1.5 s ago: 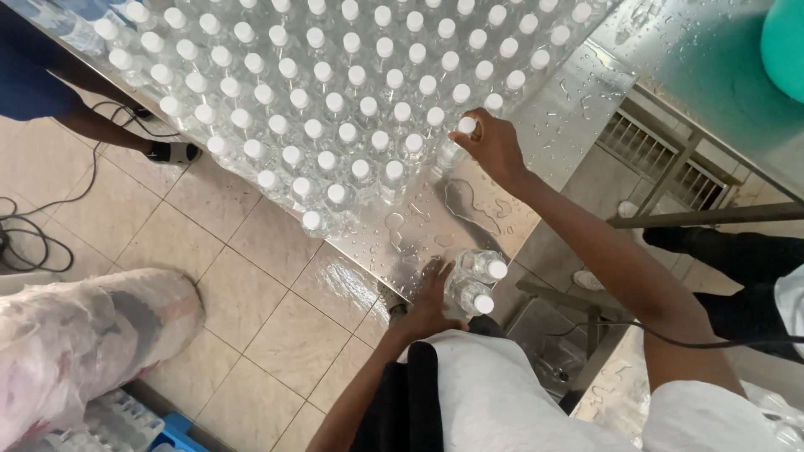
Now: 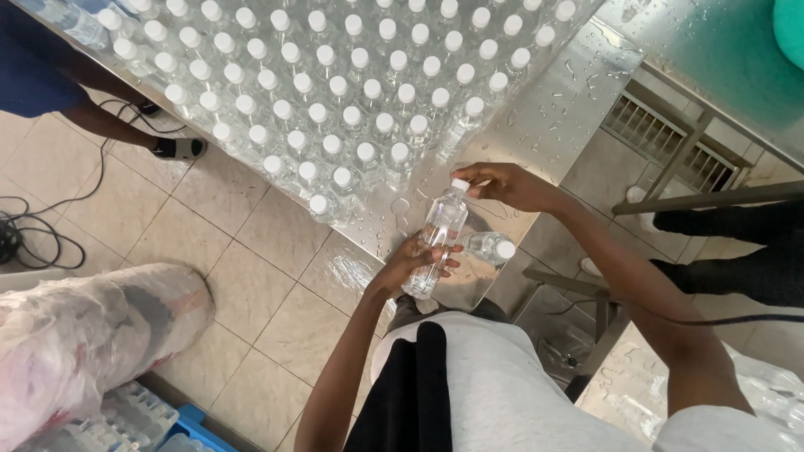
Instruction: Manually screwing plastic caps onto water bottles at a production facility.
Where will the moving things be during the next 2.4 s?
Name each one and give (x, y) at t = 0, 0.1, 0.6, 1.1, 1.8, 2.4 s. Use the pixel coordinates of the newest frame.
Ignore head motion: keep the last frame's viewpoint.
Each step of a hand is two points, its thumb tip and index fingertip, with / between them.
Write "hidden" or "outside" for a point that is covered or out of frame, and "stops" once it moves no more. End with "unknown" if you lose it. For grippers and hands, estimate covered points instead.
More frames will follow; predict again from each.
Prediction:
clear water bottle with white cap: (437, 239) (440, 240) (425, 252) (449, 252) (452, 169) (448, 146)
clear water bottle with white cap: (487, 247) (487, 247) (487, 247) (487, 247) (487, 247) (461, 220)
left hand: (442, 251)/(449, 231) (438, 262)/(446, 232) (411, 288)/(440, 252) (451, 281)/(466, 242) (469, 265)/(452, 208) (469, 246)/(459, 228)
right hand: (469, 188)/(454, 173) (469, 191)/(461, 180) (478, 220)/(462, 196) (497, 188)/(506, 218) (454, 161)/(464, 147) (528, 174)/(527, 167)

